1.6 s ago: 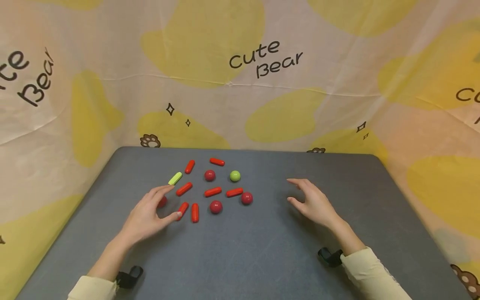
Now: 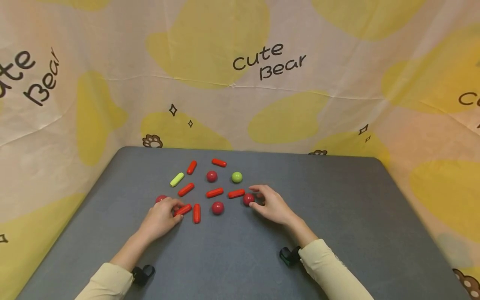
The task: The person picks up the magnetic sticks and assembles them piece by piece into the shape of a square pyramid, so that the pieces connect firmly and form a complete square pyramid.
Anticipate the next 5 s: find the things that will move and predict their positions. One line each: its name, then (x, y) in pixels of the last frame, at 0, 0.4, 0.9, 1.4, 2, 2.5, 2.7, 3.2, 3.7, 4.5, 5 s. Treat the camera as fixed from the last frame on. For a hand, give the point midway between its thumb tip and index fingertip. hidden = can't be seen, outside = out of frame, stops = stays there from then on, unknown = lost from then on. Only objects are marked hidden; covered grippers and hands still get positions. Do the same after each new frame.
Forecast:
red magnetic stick: (183, 211) (181, 209) (191, 207) (202, 207) (229, 206) (243, 206) (246, 206) (251, 206) (251, 206) (256, 207) (256, 208)
red magnetic ball: (249, 200) (249, 200) (249, 199) (249, 199) (256, 200) (266, 203) (266, 204) (266, 206) (266, 205) (271, 207) (271, 208)
left hand: (179, 212) (178, 210) (188, 210) (200, 210) (226, 209) (241, 207) (243, 207) (247, 207) (247, 206) (223, 201) (219, 208)
right hand: (247, 197) (245, 196) (243, 197) (243, 198) (251, 199) (261, 203) (262, 204) (261, 205) (261, 206) (266, 208) (266, 208)

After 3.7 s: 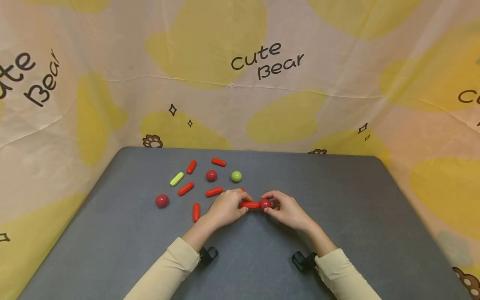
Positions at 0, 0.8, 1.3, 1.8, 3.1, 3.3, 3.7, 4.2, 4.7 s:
red magnetic stick: (250, 205) (255, 206) (255, 207) (255, 207) (251, 208) (251, 208) (253, 211) (257, 214) (258, 214)
red magnetic ball: (265, 204) (270, 206) (270, 207) (270, 207) (266, 208) (266, 209) (268, 214) (269, 226) (268, 230)
red magnetic ball: hidden hidden (217, 207) (220, 206) (235, 207) (236, 207) (238, 205) (247, 204) (251, 203)
left hand: (246, 205) (222, 200) (218, 207) (221, 206) (236, 206) (237, 206) (239, 205) (246, 202) (249, 201)
right hand: (260, 205) (265, 207) (265, 207) (264, 207) (260, 208) (261, 210) (261, 215) (257, 216) (255, 217)

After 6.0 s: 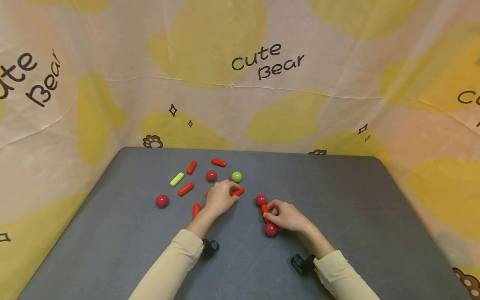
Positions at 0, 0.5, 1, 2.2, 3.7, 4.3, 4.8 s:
red magnetic stick: (238, 193) (238, 193) (239, 195) (247, 199) (252, 200) stops
left hand: (236, 193) (234, 192) (234, 194) (243, 199) (247, 201) (241, 180) (236, 173)
right hand: (263, 215) (262, 215) (263, 215) (263, 213) (260, 200) (261, 201) unknown

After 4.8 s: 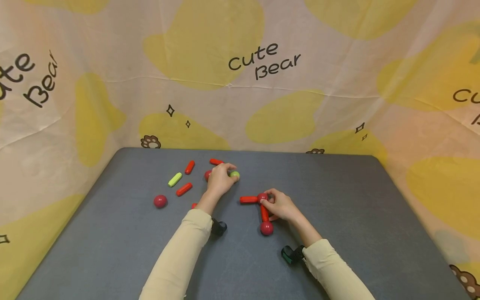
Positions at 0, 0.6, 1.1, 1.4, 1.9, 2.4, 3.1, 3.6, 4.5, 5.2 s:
red magnetic stick: (265, 213) (265, 214) (265, 214) (264, 214) (264, 213) (264, 213) (261, 215) (260, 216) (255, 221) (251, 224)
red magnetic ball: (267, 228) (267, 228) (266, 228) (266, 228) (265, 227) (264, 227) (255, 229) (255, 230) (243, 230) (235, 224)
red magnetic ball: (263, 199) (263, 199) (263, 199) (263, 199) (263, 198) (264, 199) (268, 199) (268, 201) (270, 210) (266, 224)
red magnetic stick: (249, 200) (249, 199) (249, 200) (249, 199) (249, 199) (250, 199) (253, 197) (253, 199) (257, 202) (263, 208)
green magnetic ball: (235, 176) (235, 177) (235, 186) (232, 194) (234, 200) (236, 198) (240, 193) (240, 193) (248, 191) (260, 195)
left hand: (234, 173) (234, 175) (235, 185) (231, 194) (234, 199) (235, 197) (239, 191) (239, 192) (242, 223) (238, 227)

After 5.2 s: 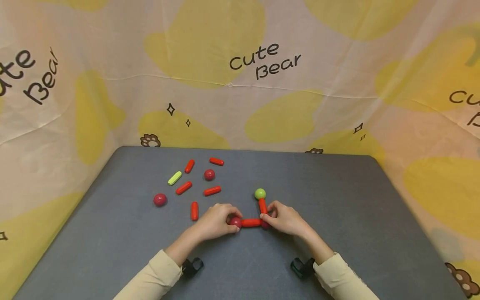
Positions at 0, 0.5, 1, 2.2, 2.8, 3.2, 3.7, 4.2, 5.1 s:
red magnetic stick: (212, 191) (212, 191) (212, 191) (212, 191) (215, 190) (222, 188) (234, 190) (244, 193) (248, 196)
left hand: (238, 225) (237, 226) (235, 224) (215, 187) (213, 190) (220, 188) (232, 189) (243, 193) (248, 196)

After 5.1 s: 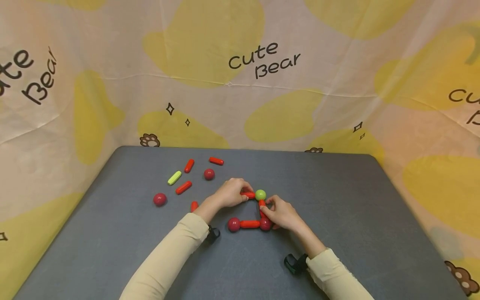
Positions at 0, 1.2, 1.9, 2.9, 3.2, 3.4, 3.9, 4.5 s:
red magnetic ball: (209, 174) (209, 174) (209, 174) (210, 173) (211, 174) (211, 175) (219, 182) (228, 192)
left hand: (247, 195) (248, 196) (223, 186) (209, 172) (210, 173) (211, 174) (220, 182) (229, 192)
right hand: (261, 207) (258, 197) stops

